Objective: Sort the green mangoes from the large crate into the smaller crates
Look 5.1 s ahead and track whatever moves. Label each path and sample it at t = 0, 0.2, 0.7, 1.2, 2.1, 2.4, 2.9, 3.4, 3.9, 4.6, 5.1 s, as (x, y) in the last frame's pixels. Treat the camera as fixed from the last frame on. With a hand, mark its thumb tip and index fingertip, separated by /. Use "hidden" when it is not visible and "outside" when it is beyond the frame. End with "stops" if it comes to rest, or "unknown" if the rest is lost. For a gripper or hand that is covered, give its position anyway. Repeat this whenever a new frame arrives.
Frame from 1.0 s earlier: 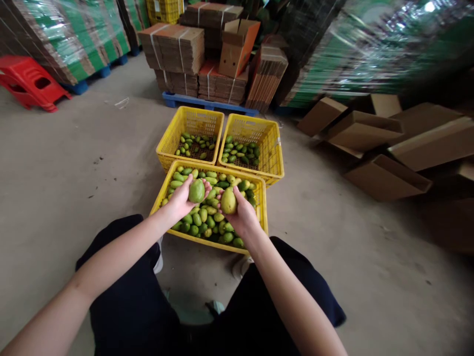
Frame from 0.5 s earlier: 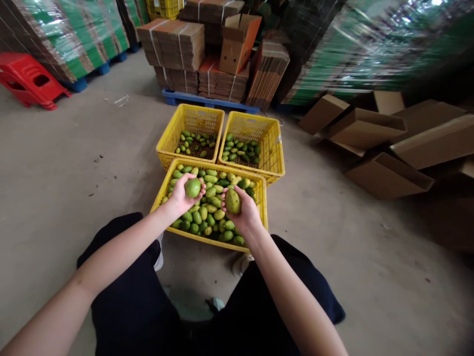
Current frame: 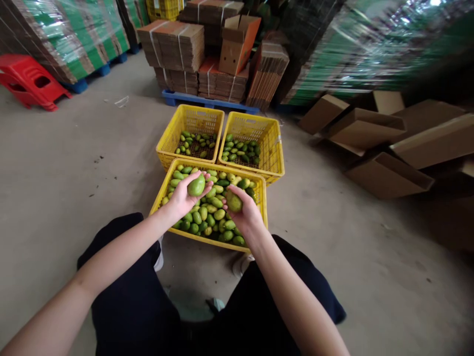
green mango: (196, 186) (197, 186) (197, 186) (205, 187) (216, 183) (217, 184) (217, 182) (209, 182) (206, 187) (237, 195) (237, 194)
yellow-green spotted mango: (233, 201) (233, 201) (234, 202) (227, 201) (234, 185) (234, 186) (233, 186) (226, 186) (221, 194) (222, 200) (220, 191)
left hand: (201, 173)/(203, 173) (197, 175)/(204, 173) (201, 176)/(209, 177) (201, 180)/(211, 181) (217, 196)/(214, 169) (218, 198)/(214, 166) (220, 197)/(215, 164) (213, 180)/(215, 181) (209, 176)/(212, 186) (220, 194)/(218, 195) (229, 198)/(219, 182)
right hand: (227, 186)/(230, 188) (230, 186)/(226, 189) (230, 188)/(227, 191) (228, 191)/(227, 191) (230, 195)/(239, 178) (230, 196)/(237, 180) (229, 195)/(237, 182) (223, 195)/(230, 187) (222, 194)/(220, 183) (241, 179)/(223, 188) (243, 182)/(230, 187)

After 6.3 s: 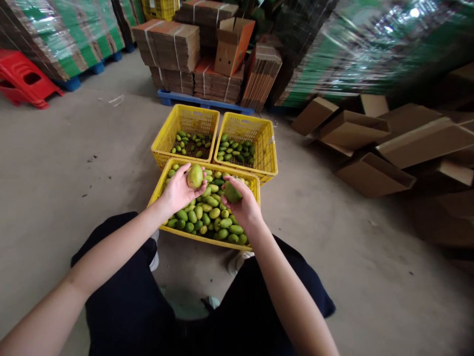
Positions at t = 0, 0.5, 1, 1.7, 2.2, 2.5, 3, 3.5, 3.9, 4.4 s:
green mango: (232, 192) (228, 192) (237, 182) (231, 171) (234, 169) (239, 173) (228, 186) (223, 182) (224, 181) (192, 153)
yellow-green spotted mango: (195, 176) (196, 177) (195, 172) (208, 166) (209, 165) (194, 162) (188, 178) (186, 170) (196, 174) (165, 180)
left hand: (198, 165)/(202, 169) (198, 162)/(207, 166) (196, 159)/(205, 149) (202, 153)/(211, 144) (204, 154)/(210, 143) (193, 150)/(196, 146) (195, 165)/(199, 169) (184, 165)/(191, 157) (199, 180)/(197, 155) (165, 176)/(169, 170)
right hand: (228, 178)/(228, 179) (228, 174)/(226, 180) (239, 172)/(233, 161) (244, 162)/(240, 155) (246, 159)/(243, 154) (245, 161)/(244, 158) (224, 174)/(222, 168) (222, 177)/(222, 171) (212, 186)/(219, 170) (197, 141)/(196, 146)

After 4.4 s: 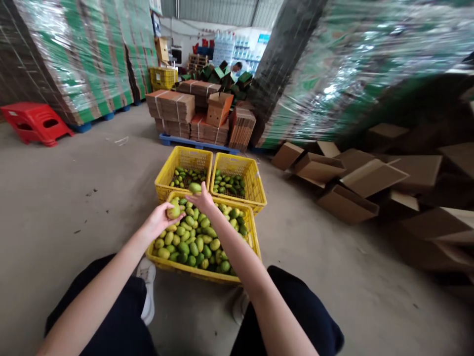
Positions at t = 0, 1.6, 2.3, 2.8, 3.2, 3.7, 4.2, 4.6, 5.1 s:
dark green mango: hidden hidden hidden hidden hidden hidden (223, 236) (243, 214) (237, 224)
light green mango: hidden hidden hidden hidden hidden hidden hidden (215, 213) (222, 222)
right hand: (200, 179)/(197, 182) (215, 262)/(215, 248) (210, 256)/(210, 246) (212, 258)/(212, 247) (195, 249)/(200, 241) (217, 262)/(219, 260) (211, 238)/(219, 245) (239, 220)/(244, 216) (232, 231)/(235, 220)

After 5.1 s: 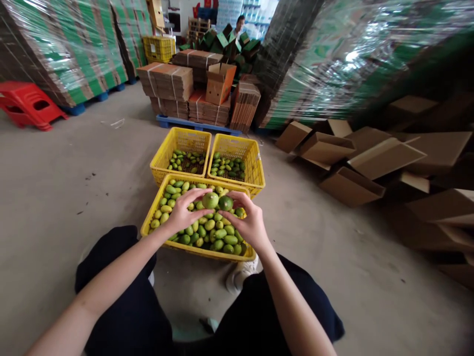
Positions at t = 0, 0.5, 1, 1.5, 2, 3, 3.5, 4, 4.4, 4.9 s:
dark green mango: (226, 203) (220, 205) (221, 204) (216, 207) (212, 209) (203, 193) (201, 190) (191, 190) (199, 190) (208, 189)
light green mango: (210, 201) (204, 204) (206, 201) (211, 199) (221, 207) (218, 194) (214, 197) (228, 201) (226, 197) (228, 195)
left hand: (212, 211)/(211, 192) (209, 201)/(208, 202) (210, 204)/(209, 192) (213, 208)/(209, 198) (209, 206)/(211, 198) (208, 199)/(205, 187) (204, 195)/(203, 182) (189, 185)/(197, 183) (198, 182)/(204, 184) (206, 183)/(214, 186)
right hand: (220, 209)/(224, 198) (216, 209)/(221, 210) (217, 202)/(220, 209) (214, 201)/(212, 198) (216, 200)/(206, 199) (214, 198)/(215, 190) (208, 204)/(215, 192) (227, 187)/(223, 188) (229, 186)/(227, 186) (232, 187)/(228, 188)

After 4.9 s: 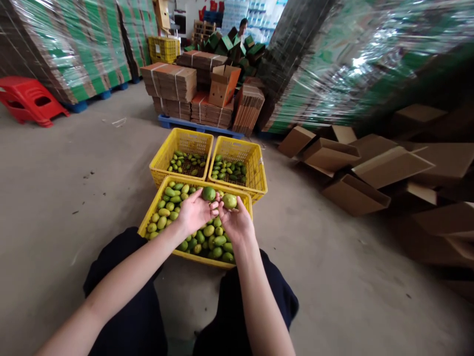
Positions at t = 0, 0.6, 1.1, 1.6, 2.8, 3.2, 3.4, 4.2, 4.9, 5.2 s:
dark green mango: (209, 194) (212, 193) (210, 194) (206, 196) (195, 198) (193, 198) (191, 197) (189, 200) (185, 200) (185, 199)
light green mango: (230, 201) (234, 195) (225, 198) (227, 204) (227, 209) (226, 212) (226, 213) (222, 213) (222, 217) (221, 211)
left hand: (207, 187)/(215, 191) (218, 205)/(212, 187) (212, 202)/(211, 188) (202, 188)/(207, 196) (197, 185)/(201, 191) (193, 185)/(201, 188) (196, 185)/(195, 190) (190, 189)/(193, 190) (187, 187)/(189, 191) (183, 188)/(187, 189)
right hand: (234, 192)/(230, 194) (221, 200)/(249, 181) (220, 202)/(222, 191) (227, 189)/(221, 197) (228, 192)/(225, 197) (227, 195)/(226, 202) (224, 198)/(226, 201) (220, 200)/(220, 200) (223, 208)/(220, 201) (227, 210)/(226, 202)

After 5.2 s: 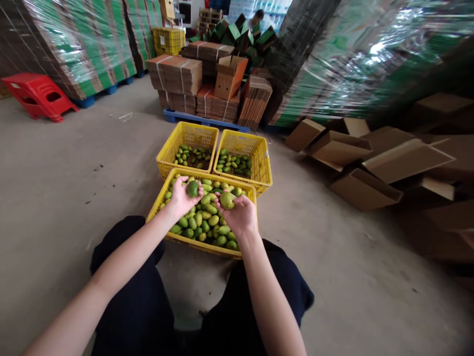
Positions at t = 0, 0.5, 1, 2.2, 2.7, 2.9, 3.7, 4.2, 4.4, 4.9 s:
dark green mango: (193, 189) (202, 183) (203, 176) (212, 179) (201, 187) (202, 187) (207, 179) (214, 195) (215, 193) (206, 187)
light green mango: (227, 200) (222, 192) (229, 187) (228, 184) (229, 198) (228, 199) (234, 196) (234, 200) (233, 199) (228, 191)
left hand: (190, 179)/(194, 179) (198, 178)/(209, 182) (213, 182)/(201, 170) (209, 183)/(208, 175) (208, 177)/(208, 186) (203, 177)/(210, 186) (207, 170)/(213, 172) (222, 180)/(219, 194) (222, 179)/(222, 192) (205, 184)/(211, 182)
right hand: (233, 198)/(232, 192) (226, 186)/(223, 188) (219, 193)/(240, 179) (224, 193)/(234, 178) (230, 183)/(228, 190) (230, 184)/(227, 190) (241, 182)/(235, 184) (240, 178)/(234, 193) (241, 176)/(236, 191) (232, 186)/(228, 185)

